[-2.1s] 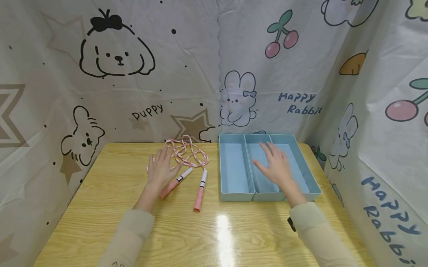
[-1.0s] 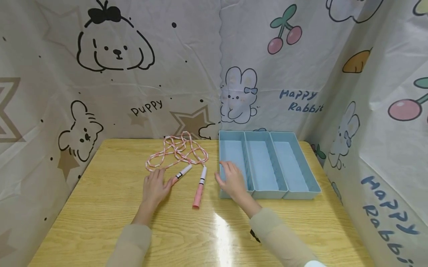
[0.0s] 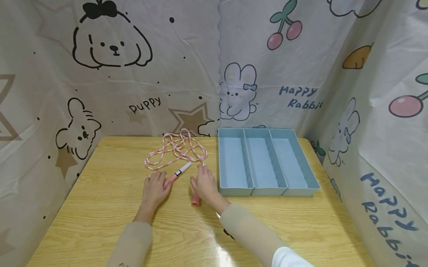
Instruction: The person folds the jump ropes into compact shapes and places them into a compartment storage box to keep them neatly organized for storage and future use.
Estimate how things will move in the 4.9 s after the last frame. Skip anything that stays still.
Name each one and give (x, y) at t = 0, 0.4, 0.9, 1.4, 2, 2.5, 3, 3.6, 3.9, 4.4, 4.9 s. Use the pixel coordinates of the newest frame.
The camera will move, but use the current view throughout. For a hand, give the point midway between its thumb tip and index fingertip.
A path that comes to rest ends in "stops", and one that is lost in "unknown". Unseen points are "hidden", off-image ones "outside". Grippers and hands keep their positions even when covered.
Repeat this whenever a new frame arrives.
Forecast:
pink and white beaded jump rope: (184, 158) (184, 158) (184, 158) (184, 158) (183, 158) (183, 159) (184, 159) (185, 160) (186, 160) (188, 161) (190, 164)
left hand: (170, 176) (170, 177) (171, 178) (172, 179) (171, 179) (171, 179) (172, 176) (177, 174) (179, 174) (184, 176) (186, 179)
right hand: (195, 170) (199, 173) (201, 173) (201, 175) (202, 174) (202, 174) (199, 170) (194, 166) (193, 164) (193, 163) (195, 155)

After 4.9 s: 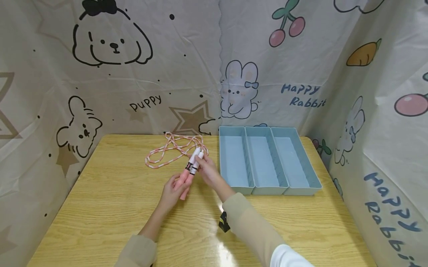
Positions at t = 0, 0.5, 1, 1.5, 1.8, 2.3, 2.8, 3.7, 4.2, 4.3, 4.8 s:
pink and white beaded jump rope: (191, 163) (192, 167) (191, 168) (191, 170) (190, 171) (190, 171) (188, 171) (185, 170) (182, 165) (181, 164) (176, 158)
left hand: (187, 177) (189, 183) (194, 186) (194, 182) (192, 186) (191, 189) (187, 190) (184, 190) (183, 181) (182, 180) (177, 170)
right hand: (195, 154) (196, 152) (196, 153) (195, 154) (193, 154) (194, 157) (204, 155) (197, 161) (197, 162) stops

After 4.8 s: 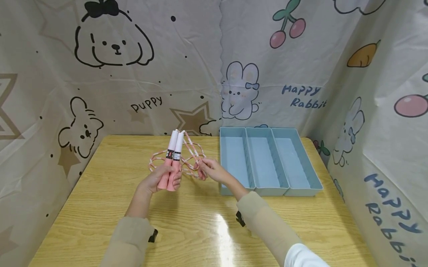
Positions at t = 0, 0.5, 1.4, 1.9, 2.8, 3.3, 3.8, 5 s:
pink and white beaded jump rope: (177, 159) (173, 157) (173, 156) (178, 159) (188, 169) (188, 175) (190, 176) (193, 180)
left hand: (178, 170) (173, 164) (170, 161) (175, 166) (183, 179) (185, 187) stops
right hand: (197, 165) (198, 169) (200, 172) (203, 174) (202, 171) (199, 170) (195, 174) (194, 172)

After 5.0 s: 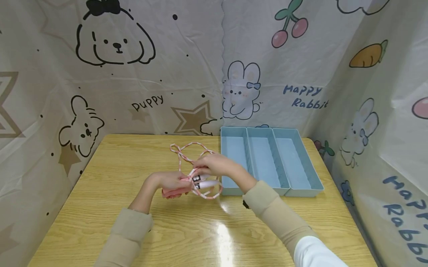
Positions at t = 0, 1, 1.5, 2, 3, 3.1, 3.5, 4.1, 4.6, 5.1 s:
pink and white beaded jump rope: (194, 179) (196, 180) (195, 174) (191, 163) (187, 158) (185, 158) (182, 157) (184, 161) (185, 163) (188, 169)
left hand: (189, 188) (190, 191) (190, 185) (187, 172) (183, 160) (183, 160) (179, 158) (179, 161) (181, 167) (181, 175)

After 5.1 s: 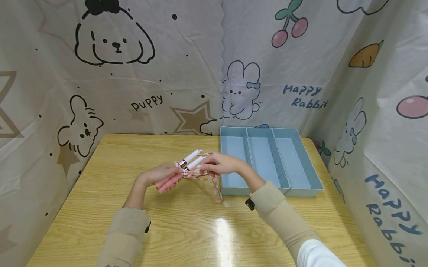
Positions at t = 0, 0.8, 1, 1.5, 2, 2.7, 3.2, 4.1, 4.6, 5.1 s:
pink and white beaded jump rope: (188, 169) (191, 177) (192, 179) (195, 183) (197, 184) (195, 183) (190, 171) (184, 161) stops
left hand: (180, 175) (184, 185) (186, 187) (189, 190) (191, 191) (189, 190) (185, 180) (180, 167) (178, 166) (176, 165)

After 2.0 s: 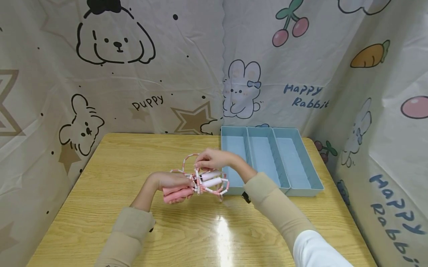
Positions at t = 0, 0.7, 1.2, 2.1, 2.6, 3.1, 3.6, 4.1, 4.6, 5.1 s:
pink and white beaded jump rope: (197, 183) (196, 182) (191, 170) (185, 161) (185, 161) (183, 159) (181, 159) (185, 162) (186, 170) (189, 176)
left hand: (192, 190) (189, 189) (185, 179) (180, 166) (179, 165) (177, 164) (176, 163) (179, 168) (179, 177) (182, 183)

